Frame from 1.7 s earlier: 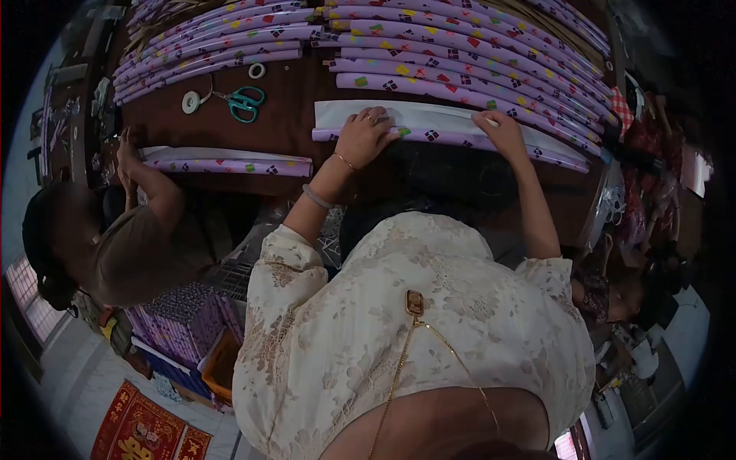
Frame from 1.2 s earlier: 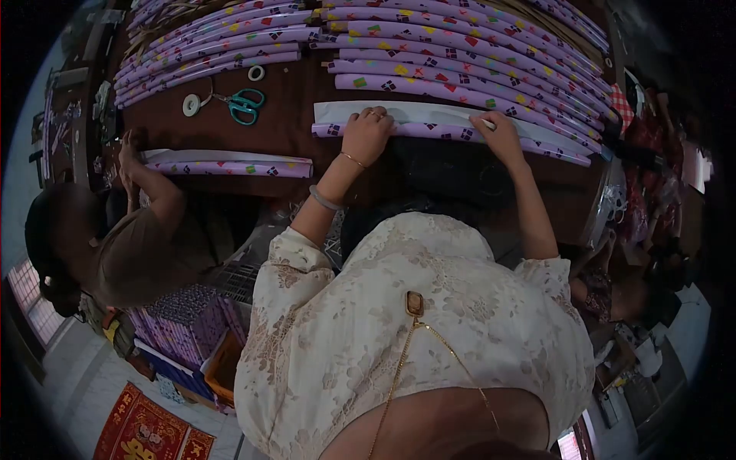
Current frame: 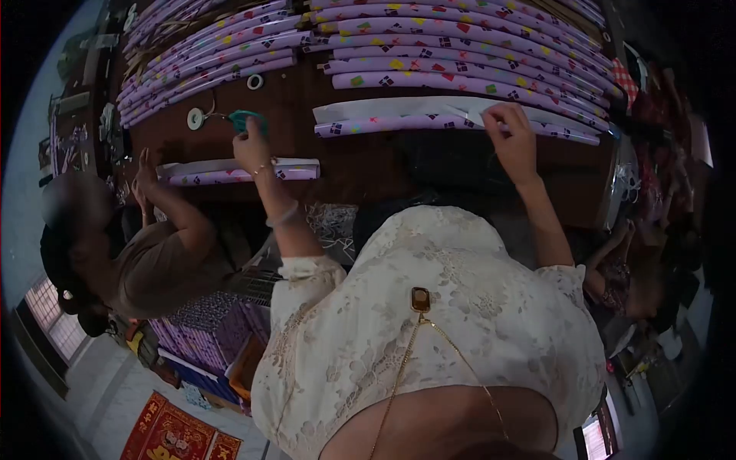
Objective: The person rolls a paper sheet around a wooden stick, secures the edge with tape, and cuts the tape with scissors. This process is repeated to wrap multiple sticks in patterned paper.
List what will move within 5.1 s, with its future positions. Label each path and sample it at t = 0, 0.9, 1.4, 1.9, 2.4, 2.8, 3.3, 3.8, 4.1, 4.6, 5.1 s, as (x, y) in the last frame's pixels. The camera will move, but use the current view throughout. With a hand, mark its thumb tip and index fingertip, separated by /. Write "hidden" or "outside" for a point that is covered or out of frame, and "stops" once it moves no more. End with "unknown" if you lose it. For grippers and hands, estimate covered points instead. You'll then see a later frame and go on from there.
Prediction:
teal-handled scissors: (243, 121) (436, 128) (454, 129) (484, 150) (470, 153) (462, 138) (463, 133) (461, 133) (460, 131) (461, 127) (467, 129)
white tape roll: (501, 124) (480, 111) stops
left hand: (255, 116)/(253, 134) (428, 151)/(416, 137) (459, 181)/(466, 173) (422, 109)/(424, 100) (417, 95)/(417, 90) (415, 99)/(414, 95) (420, 102)/(412, 94) (417, 100)/(412, 96) (416, 101)/(411, 96) (417, 102)/(411, 96) (417, 100)/(416, 92)
right hand: (483, 119)/(488, 111) (440, 167)/(440, 151) (473, 154)/(460, 134) (471, 164)/(485, 138) (468, 166)/(477, 136) (460, 145)/(465, 123) (462, 141)/(471, 119) (462, 141)/(469, 118) (459, 140)/(465, 117) (462, 137)/(465, 115) (463, 139)/(471, 119)

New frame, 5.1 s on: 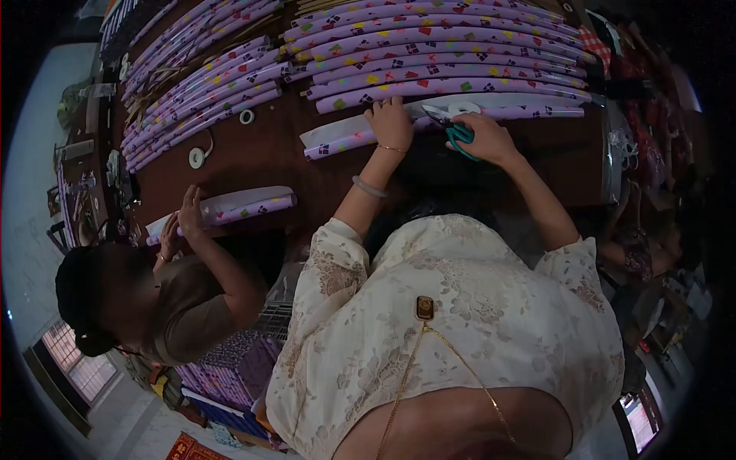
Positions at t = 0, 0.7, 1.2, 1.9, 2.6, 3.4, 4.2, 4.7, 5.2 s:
purple patterned paper roll: (432, 113) (482, 109) (482, 109) (482, 109) (482, 109) (436, 115) (430, 120) (443, 118) (444, 121)
teal-handled scissors: (453, 131) (458, 142) (459, 140) (534, 139) (578, 177) stops
white tape roll: (465, 110) (474, 109) (469, 109) (404, 45) (385, 178) (357, 179) (363, 182) stops
left hand: (401, 113)/(399, 105) (463, 116)/(465, 105) (454, 117)/(451, 115) (400, 63)/(400, 55) (377, 196)/(375, 181) (356, 193)/(356, 184) (298, 143)/(289, 139) (310, 138)/(301, 132) (316, 138)/(306, 135)
right hand: (452, 143)/(456, 121) (454, 146)/(458, 121) (459, 148)/(460, 124) (528, 148)/(540, 126) (536, 130)/(536, 124) (485, 126)/(475, 110) (473, 118)/(464, 107) (320, 138)/(321, 133) (317, 134)/(323, 130)

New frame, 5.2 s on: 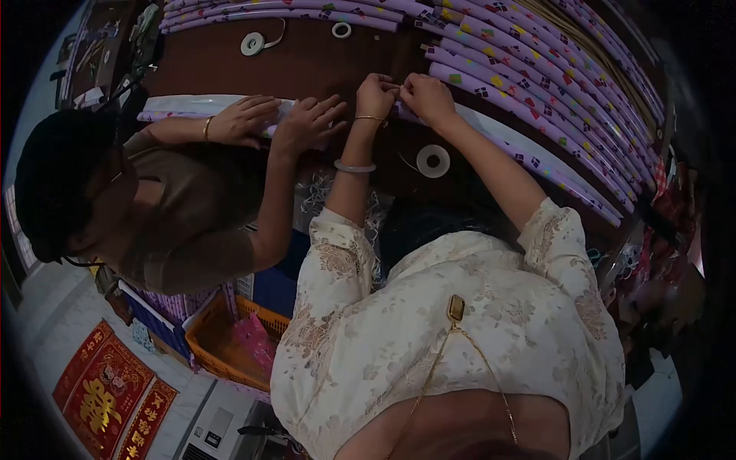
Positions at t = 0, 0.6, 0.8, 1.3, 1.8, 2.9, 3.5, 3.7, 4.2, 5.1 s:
purple patterned paper roll: (512, 143) (514, 145) (503, 141) (503, 142) (499, 130) (499, 130) (499, 130) (499, 130) (499, 130) (487, 154)
white tape roll: (432, 161) (432, 161) (432, 161) (432, 161) (432, 161) (454, 195) (510, 195) (508, 196) (525, 163) (530, 165)
left hand: (397, 90)/(386, 80) (395, 88)/(383, 80) (393, 86)/(382, 79) (379, 83)/(379, 75) (401, 103)/(397, 92) (443, 208)/(449, 192) (456, 158)/(462, 168) (458, 168)/(460, 171) (428, 112)/(422, 110) (408, 107)/(401, 108)
right hand: (404, 88)/(410, 87) (455, 104)/(459, 102) (549, 149)/(546, 150) (642, 294)/(642, 299) (595, 251)/(597, 249) (455, 202)/(451, 186) (503, 199)/(498, 195) (497, 201)/(498, 196) (534, 155)/(521, 160) (519, 158)/(520, 158)

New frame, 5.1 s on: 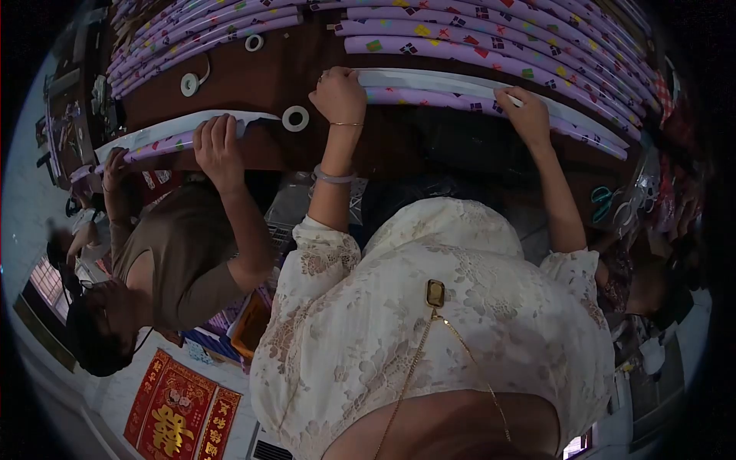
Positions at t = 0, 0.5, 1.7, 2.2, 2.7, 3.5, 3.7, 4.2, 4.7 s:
purple patterned paper roll: (469, 97) (470, 95) (477, 98) (489, 100) (485, 101) (486, 102) (487, 102) (487, 96) (466, 68)
white tape roll: (513, 99) (513, 100) (516, 95) (585, 124) (580, 117) (574, 113) (570, 110) (569, 107) (543, 79)
left hand: (355, 74)/(349, 77) (354, 72)/(350, 75) (355, 72)/(349, 73) (353, 71)/(346, 72) (353, 71)/(344, 71) (352, 71)/(345, 73) (353, 71)/(345, 73) (357, 70)/(343, 69) (340, 48)/(326, 49)
right hand: (497, 93)/(501, 93) (495, 93)/(501, 94) (497, 90)/(516, 99) (572, 116)/(577, 120) (569, 110)/(581, 116) (567, 110)/(581, 112) (565, 109)/(580, 110) (564, 106)/(579, 105) (541, 80)/(554, 79)

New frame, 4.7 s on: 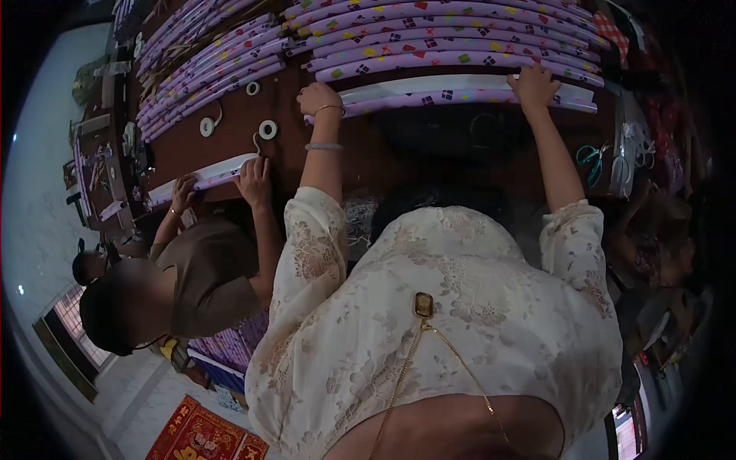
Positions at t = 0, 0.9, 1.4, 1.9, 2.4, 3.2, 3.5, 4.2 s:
purple patterned paper roll: (449, 92) (426, 94) (442, 96) (418, 102) (408, 98) (419, 97) (426, 96) (428, 95)
teal-handled scissors: (592, 161) (592, 161) (592, 161) (556, 155) (395, 215) (518, 118) (599, 159) (612, 166)
white tape roll: (514, 78) hidden hidden hidden (469, 83) (481, 82) (477, 81) (470, 83)
left hand: (327, 92)/(316, 94) (284, 99)/(259, 104) (485, 193)/(497, 187) (531, 202)/(544, 188) (448, 218)/(449, 216) (485, 111)/(495, 118) (563, 154)/(567, 165) (585, 179)/(593, 172)
right hand: (512, 80)/(525, 75) (478, 79)/(487, 73) (475, 82)/(477, 79) (459, 84)/(465, 79) (465, 87)/(479, 78) (476, 85)/(491, 75) (474, 87)/(488, 76) (469, 84)/(482, 76)

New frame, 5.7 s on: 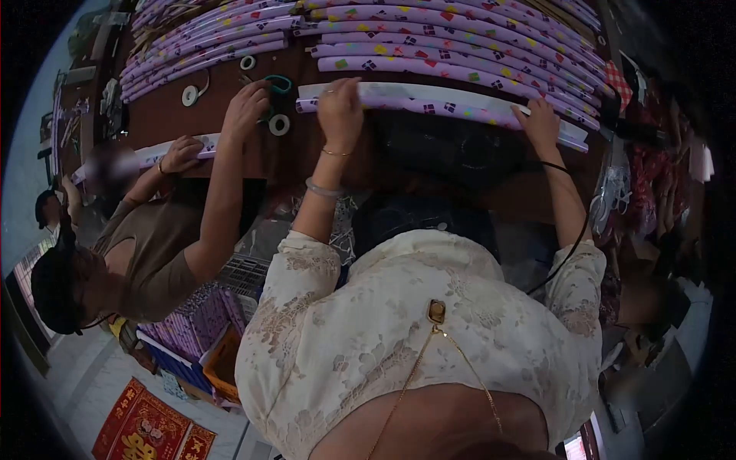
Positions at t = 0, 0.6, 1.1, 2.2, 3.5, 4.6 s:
purple patterned paper roll: (444, 103) (435, 104) (454, 105) (470, 108) (500, 117) (499, 118)
white tape roll: (523, 110) (526, 112) (521, 108) (514, 106) (587, 143) (583, 143)
left hand: (358, 90)/(355, 81) (342, 84)/(339, 88) (345, 70)/(339, 68) (440, 91)/(437, 88) (501, 119)/(495, 106) (498, 123)/(494, 109)
right hand: (515, 109)/(531, 106) (516, 111)/(532, 110) (514, 109)/(529, 102) (511, 108)/(525, 102) (583, 140)/(583, 148) (578, 139)/(586, 143)

